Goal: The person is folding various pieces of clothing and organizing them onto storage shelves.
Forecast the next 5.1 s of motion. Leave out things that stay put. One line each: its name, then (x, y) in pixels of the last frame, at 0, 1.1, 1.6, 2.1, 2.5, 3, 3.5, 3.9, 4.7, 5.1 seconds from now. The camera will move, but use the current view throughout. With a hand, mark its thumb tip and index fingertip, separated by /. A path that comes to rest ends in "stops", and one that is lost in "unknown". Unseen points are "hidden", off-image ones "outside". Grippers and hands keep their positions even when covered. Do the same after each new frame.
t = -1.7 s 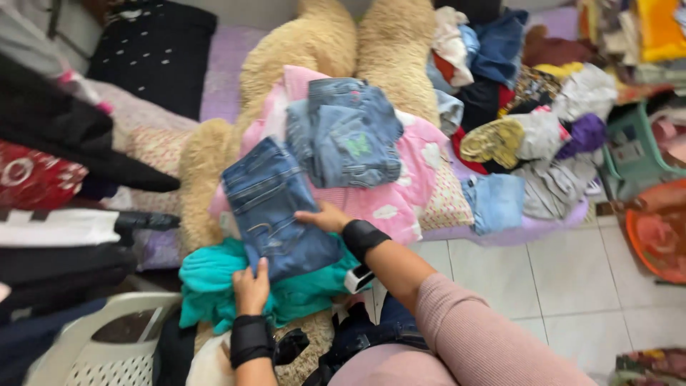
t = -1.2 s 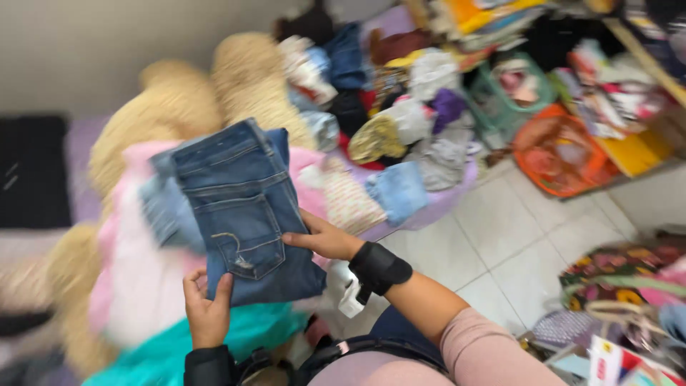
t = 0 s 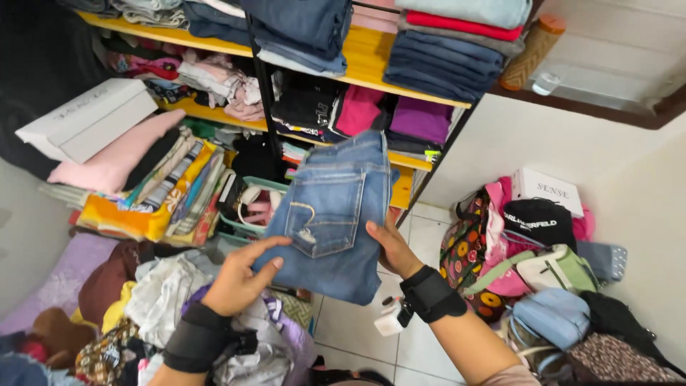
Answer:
folded blue jeans: (332, 220) outside outside (276, 16) hidden hidden hidden hidden hidden hidden
grey and white striped shorts: (157, 383) (157, 383) (157, 383) (157, 383) (157, 383) (157, 383) outside outside outside outside
left hand: (278, 260)/(285, 238) outside (273, 14)/outside (242, 180)/(224, 161) (241, 319)/(218, 315) outside outside outside outside outside
right hand: (369, 223)/(363, 196) (319, 8)/outside (307, 27)/(316, 6) (296, 78)/(302, 70) (246, 243)/(232, 238) (228, 339)/(216, 333) (164, 384)/(167, 353) outside/(153, 382) outside outside

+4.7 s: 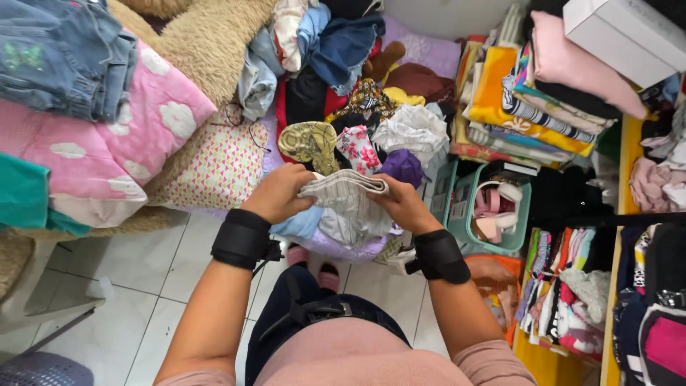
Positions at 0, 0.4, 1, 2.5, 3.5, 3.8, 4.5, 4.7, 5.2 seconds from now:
grey and white striped shorts: (345, 202) (290, 223) (81, 255) (32, 70) (21, 32) (50, 52) (36, 57) stops
left hand: (313, 202)/(313, 186) (279, 228)/(264, 192) (16, 282)/outside outside outside outside (234, 132)/(244, 117) (308, 153)/(317, 139) (349, 157)/(352, 141)
right hand: (369, 199)/(366, 185) (310, 209)/(315, 180) (108, 248)/(93, 227) (30, 82)/(49, 75) (40, 39)/(47, 33) (51, 95)/(56, 75) (284, 151)/(288, 146) (317, 156)/(325, 147) (353, 202)/(360, 196)

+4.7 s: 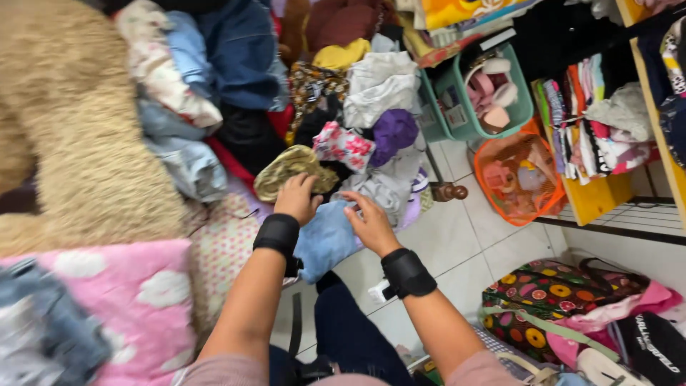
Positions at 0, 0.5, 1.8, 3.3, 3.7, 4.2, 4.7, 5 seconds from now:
pink and white floral garment: (343, 146) (355, 146) (350, 354) (545, 220) (562, 174) (570, 106) (563, 115) (560, 118)
left hand: (320, 199)/(317, 178) (351, 162)/(340, 143) (332, 369)/(338, 348) (559, 187)/(559, 182) (548, 139)/(529, 125) (485, 115)/(455, 121) (481, 110)/(458, 109) (478, 112)/(457, 97)
right hand: (347, 210)/(345, 193) (402, 213)/(401, 200) (359, 382)/(353, 339) (566, 233)/(565, 224) (611, 164)/(598, 141) (594, 123)/(587, 95) (581, 131)/(577, 102) (579, 134)/(575, 107)

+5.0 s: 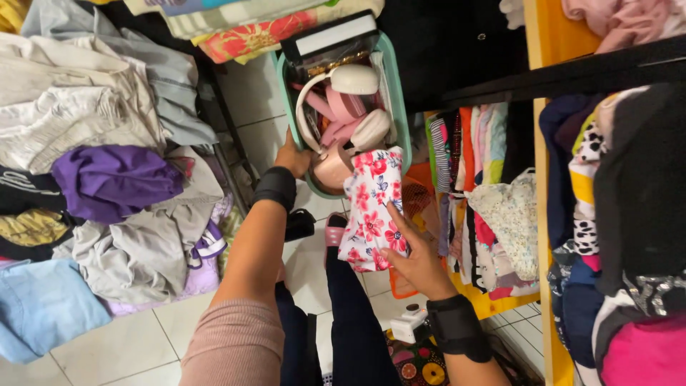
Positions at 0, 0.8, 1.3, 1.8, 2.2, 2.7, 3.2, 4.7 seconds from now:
pink and white floral garment: (373, 211) (410, 188) (351, 113) hidden hidden hidden hidden hidden
green basket with headphones: (343, 116) (285, 229) (263, 224) (330, 157) (343, 118) (350, 118) (339, 125) (339, 125)
light grey printed pants: (70, 102) (70, 102) (70, 102) (70, 102) (70, 102) (70, 102) (70, 102) (98, 89)
left hand: (311, 151)/(290, 120) (249, 280)/(241, 250) (234, 283)/(225, 254) (291, 194)/(282, 164) (313, 153)/(291, 120) (334, 161)/(287, 135) (176, 357)/(177, 336) outside
right hand: (381, 252)/(389, 204) (413, 226)/(425, 175) (411, 163)/(429, 116) (413, 210)/(426, 169) (416, 225)/(427, 188) (388, 239)/(392, 199) (265, 322)/(244, 301) (107, 167)/(98, 131)

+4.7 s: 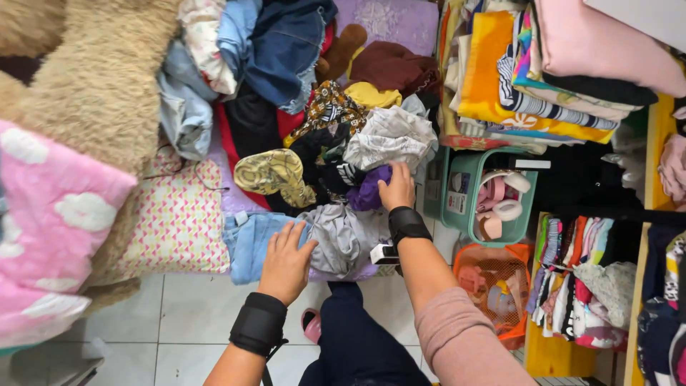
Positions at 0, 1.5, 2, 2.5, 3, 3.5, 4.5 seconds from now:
light grey printed pants: (391, 139) (294, 264) (320, 345) (269, 323) outside outside (303, 385)
small pale lilac garment: hidden (363, 234) (402, 169) (387, 158) stops
left hand: (307, 256)/(314, 242) (285, 266)/(273, 201) (303, 384)/(317, 349) (210, 378)/(211, 340) outside outside outside/(242, 382)
right hand: (380, 180)/(391, 161) outside/(320, 355) (375, 258)/(379, 226) (310, 375)/(297, 342) outside outside outside/(376, 367)

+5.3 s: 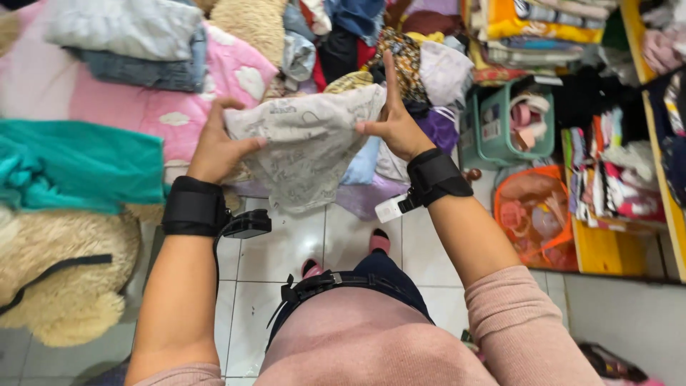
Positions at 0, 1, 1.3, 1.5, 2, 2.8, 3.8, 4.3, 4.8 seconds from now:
light grey printed pants: (305, 145) (273, 176) (276, 165) (260, 141) outside (145, 57) (139, 71) (111, 38) (39, 5)
left hand: (263, 143)/(243, 109) (221, 181)/(226, 151) (213, 168)/(218, 154) (186, 133)/(187, 120) outside (103, 99)/(90, 88) (105, 76)/(104, 90) (65, 43)/(79, 49) outside
right hand: (359, 124)/(391, 51) (306, 138)/(297, 116) (328, 129)/(319, 123) (305, 78)/(288, 69) outside (207, 62)/(209, 54) (177, 74)/(195, 85) (152, 58)/(163, 64) (115, 27)/(126, 9)

